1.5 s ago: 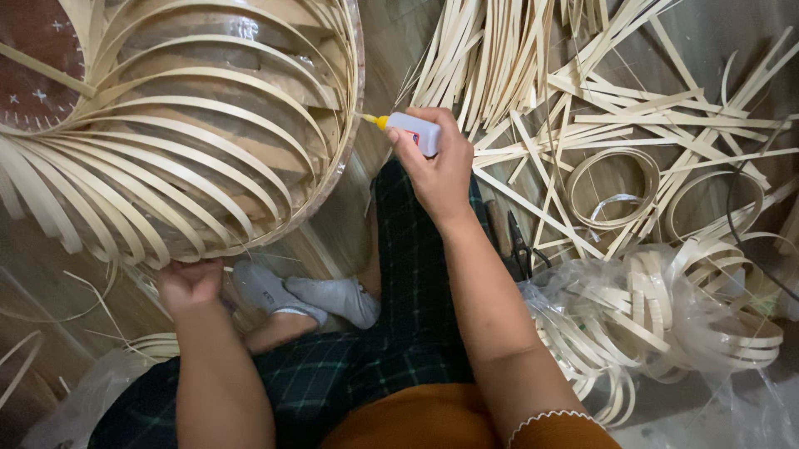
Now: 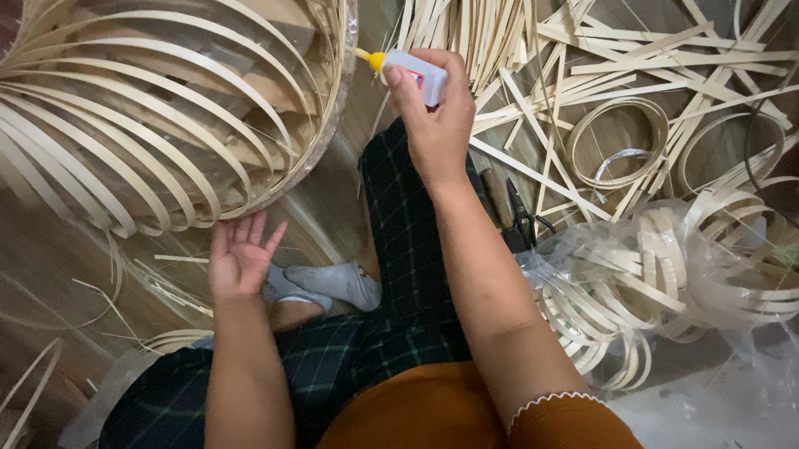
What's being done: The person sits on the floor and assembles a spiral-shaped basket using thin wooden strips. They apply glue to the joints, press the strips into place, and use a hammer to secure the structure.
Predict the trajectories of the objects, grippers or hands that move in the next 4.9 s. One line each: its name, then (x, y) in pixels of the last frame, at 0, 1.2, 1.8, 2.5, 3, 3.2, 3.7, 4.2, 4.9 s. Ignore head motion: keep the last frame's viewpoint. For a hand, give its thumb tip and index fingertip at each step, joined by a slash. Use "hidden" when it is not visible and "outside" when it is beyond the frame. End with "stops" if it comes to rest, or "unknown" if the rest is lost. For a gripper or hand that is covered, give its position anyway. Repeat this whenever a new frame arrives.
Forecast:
white glue bottle with yellow nozzle: (411, 75) (400, 100) (390, 122) (368, 151) (352, 165) (340, 174) (321, 171) (296, 176) (276, 181)
spiral wooden-strip basket on its mold: (144, 77) (162, 114) stops
left hand: (214, 221)/(235, 203) (240, 227)/(253, 217) (249, 224)/(256, 214) (250, 221)/(256, 211) (251, 221)/(256, 211) (251, 218)/(256, 206) (251, 217)/(256, 203) stops
right hand: (393, 69)/(411, 60) (383, 94)/(401, 85) (375, 120)/(391, 109) (352, 155)/(372, 139) (333, 167)/(353, 147) (320, 179)/(337, 157) (304, 179)/(321, 154) (279, 184)/(292, 157) (260, 192)/(275, 161)

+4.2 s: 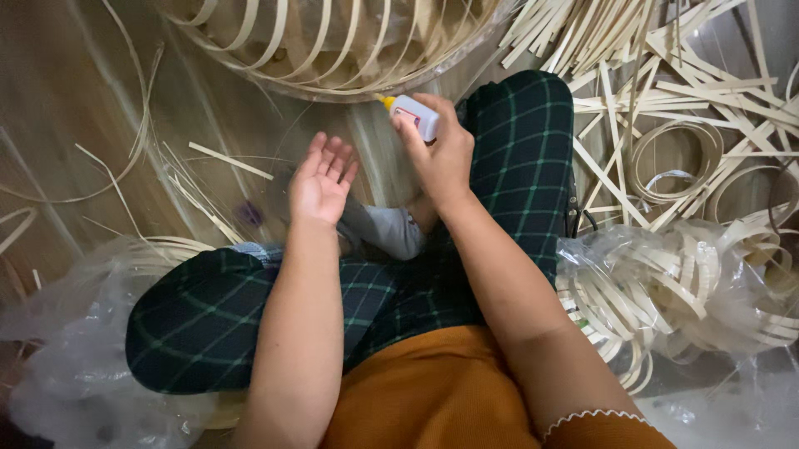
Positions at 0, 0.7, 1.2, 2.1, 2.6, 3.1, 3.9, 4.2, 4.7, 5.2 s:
white glue bottle with yellow nozzle: (412, 116) (385, 116) (484, 103) (613, 189) (610, 152) stops
spiral wooden-strip basket on its mold: (331, 25) (331, 25) (331, 25) outside outside outside outside outside outside outside
left hand: (316, 149)/(321, 135) (318, 149)/(324, 134) (315, 156)/(320, 144) (263, 118)/(271, 107) (290, 134)/(299, 125) (346, 173)/(346, 161) (348, 188)/(342, 177) (407, 187)/(404, 155) (410, 177)/(411, 138) (402, 176)/(407, 134)
right hand: (398, 117)/(418, 96) (370, 120)/(394, 95) (484, 123)/(489, 93) (593, 179)/(630, 171) (467, 137)/(490, 93) (532, 69)/(540, 38) (468, 100)/(485, 62) (459, 105)/(474, 87) (445, 130)/(451, 126) (433, 132)/(438, 125)

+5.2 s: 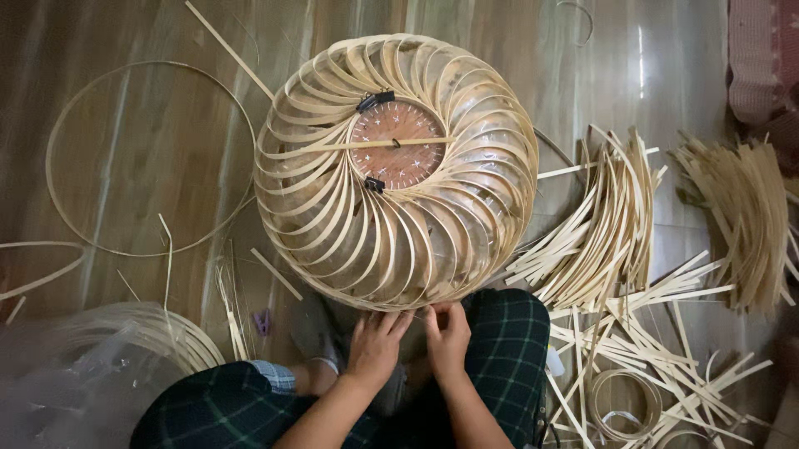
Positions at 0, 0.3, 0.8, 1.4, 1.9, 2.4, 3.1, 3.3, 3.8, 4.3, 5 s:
spiral wooden-strip basket on its mold: (396, 168) (396, 161) (393, 163) (397, 164) (396, 166) (405, 163) (395, 177) (403, 174) (407, 179) (402, 174) (419, 162)
left hand: (397, 331)/(413, 304) (393, 332)/(411, 309) (391, 329)/(404, 303) (383, 325)/(390, 297) (383, 325)/(393, 297) (358, 290)/(358, 280) (390, 321)/(410, 295) (393, 322)/(412, 293) (375, 320)/(388, 291) (379, 320)/(387, 289) (372, 315)/(378, 284)
right hand: (430, 307)/(435, 304) (435, 308)/(437, 300) (424, 309)/(424, 301) (419, 307)/(417, 300) (416, 305)/(420, 301) (467, 307)/(465, 292) (428, 300)/(431, 294) (437, 294)/(439, 292) (423, 303)/(426, 296) (412, 297)/(414, 293) (399, 300)/(395, 292)

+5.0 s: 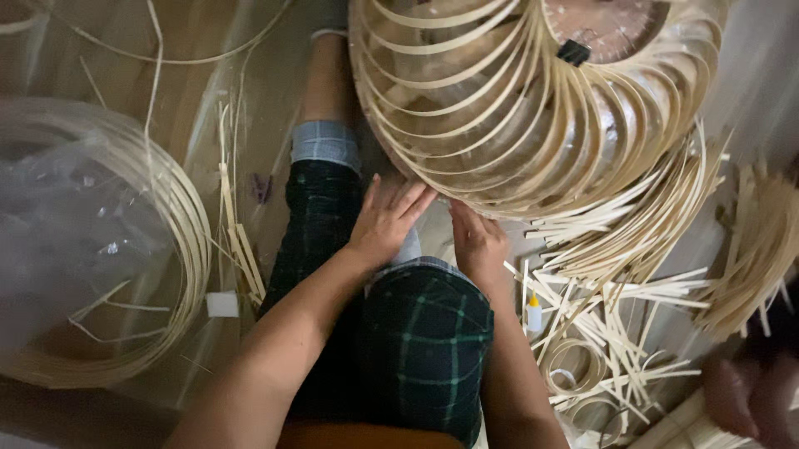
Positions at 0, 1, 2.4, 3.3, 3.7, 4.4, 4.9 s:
white glue bottle with yellow nozzle: (534, 316) hidden hidden hidden (549, 317) (562, 278) (619, 262)
spiral wooden-strip basket on its mold: (539, 69) (535, 74) (505, 83) (553, 93) (578, 78) stops
left hand: (409, 217)/(432, 187) (406, 204)/(425, 172) (392, 197)/(408, 157) (390, 198)/(409, 161) (391, 221)/(400, 202) (388, 220)/(391, 208) (384, 219)/(389, 208)
right hand: (453, 213)/(455, 203) (439, 216)/(435, 192) (414, 216)/(409, 178) (473, 251)/(479, 233) (533, 311)/(543, 317) (562, 286)/(574, 276) (628, 259)/(632, 259)

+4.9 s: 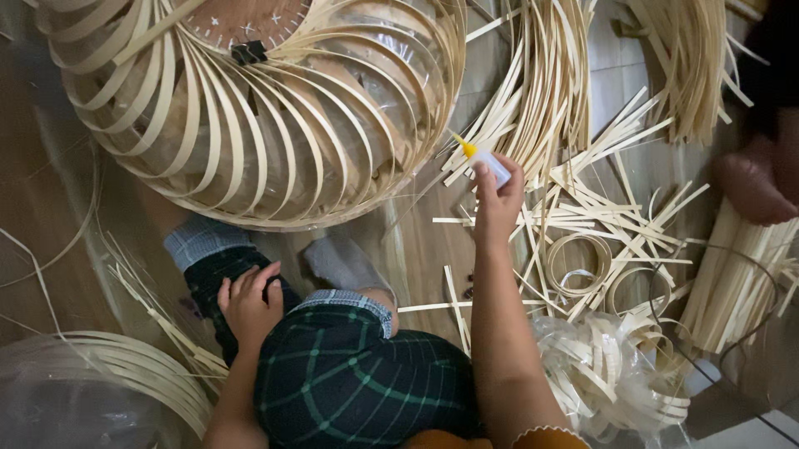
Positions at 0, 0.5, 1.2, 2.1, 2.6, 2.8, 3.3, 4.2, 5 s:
white glue bottle with yellow nozzle: (488, 166) (482, 160) (452, 174) (448, 173) (462, 139) (463, 136) (447, 153) (432, 168) (396, 188)
spiral wooden-strip basket on its mold: (250, 75) (250, 75) (260, 83) (249, 134) stops
left hand: (275, 281)/(276, 267) (275, 281)/(277, 267) (238, 237)/(238, 213) (183, 313)/(183, 295) (219, 379)/(214, 357) (224, 382)/(217, 358) (226, 380)/(220, 357) (230, 372)/(227, 346) (235, 370)/(230, 346)
right hand: (482, 165)/(492, 158) (474, 153)/(482, 151) (464, 191)/(454, 171) (442, 173)/(453, 159) (454, 133)/(462, 128) (456, 129)/(465, 125) (441, 147)/(448, 143) (425, 164)/(430, 159) (388, 186)/(394, 180)

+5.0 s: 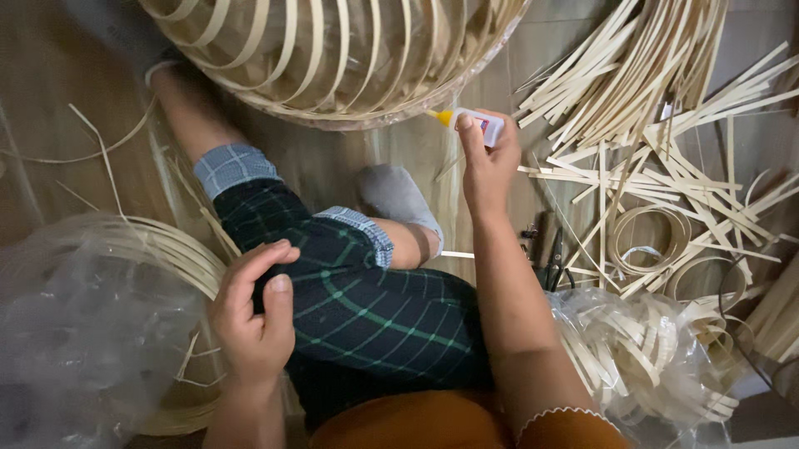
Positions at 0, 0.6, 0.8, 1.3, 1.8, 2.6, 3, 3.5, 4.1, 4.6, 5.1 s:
white glue bottle with yellow nozzle: (474, 125) (452, 129) (448, 129) (414, 146) (411, 150) (438, 144) (735, 164) (405, 168) (376, 160) (386, 160) (405, 162)
left hand: (280, 273)/(279, 247) (285, 267)/(283, 244) (281, 267)/(278, 244) (281, 272)/(277, 252) (280, 278)/(273, 257) (284, 280)/(280, 261) (297, 293)/(292, 271) (305, 293)/(302, 273) (312, 289)/(307, 266) (310, 284)/(306, 263) (307, 281)/(297, 263)
right hand: (468, 120)/(474, 116) (443, 124)/(451, 124) (441, 125)/(448, 125) (404, 144)/(417, 139) (401, 148)/(416, 144) (449, 153)/(452, 144) (724, 168)/(720, 158) (401, 172)/(402, 164) (370, 159)/(375, 166) (383, 159)/(387, 172) (405, 166)/(403, 170)

